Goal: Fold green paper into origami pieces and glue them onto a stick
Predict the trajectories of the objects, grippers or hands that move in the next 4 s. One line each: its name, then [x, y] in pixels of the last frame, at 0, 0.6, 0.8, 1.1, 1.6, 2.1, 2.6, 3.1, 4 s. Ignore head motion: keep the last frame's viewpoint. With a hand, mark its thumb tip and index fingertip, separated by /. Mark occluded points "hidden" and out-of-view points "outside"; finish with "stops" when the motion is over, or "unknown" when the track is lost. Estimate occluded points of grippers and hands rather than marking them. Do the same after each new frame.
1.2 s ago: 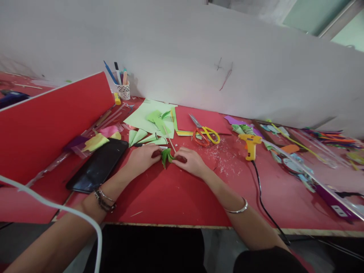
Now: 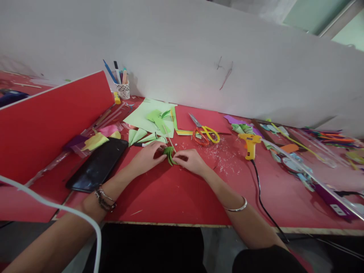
left hand: [165, 155]/[167, 149] [165, 155]/[163, 156] [164, 150]/[161, 154] [167, 153]/[164, 156] [168, 154]/[166, 157] [169, 155]/[167, 158] stops
right hand: [174, 158]/[176, 162] [174, 159]/[173, 152] [173, 156]/[175, 149] [174, 153]/[176, 147] [176, 151]/[174, 149] [177, 150]/[174, 150] [175, 152]/[174, 145] [173, 153]/[171, 151] [174, 153]/[172, 155]

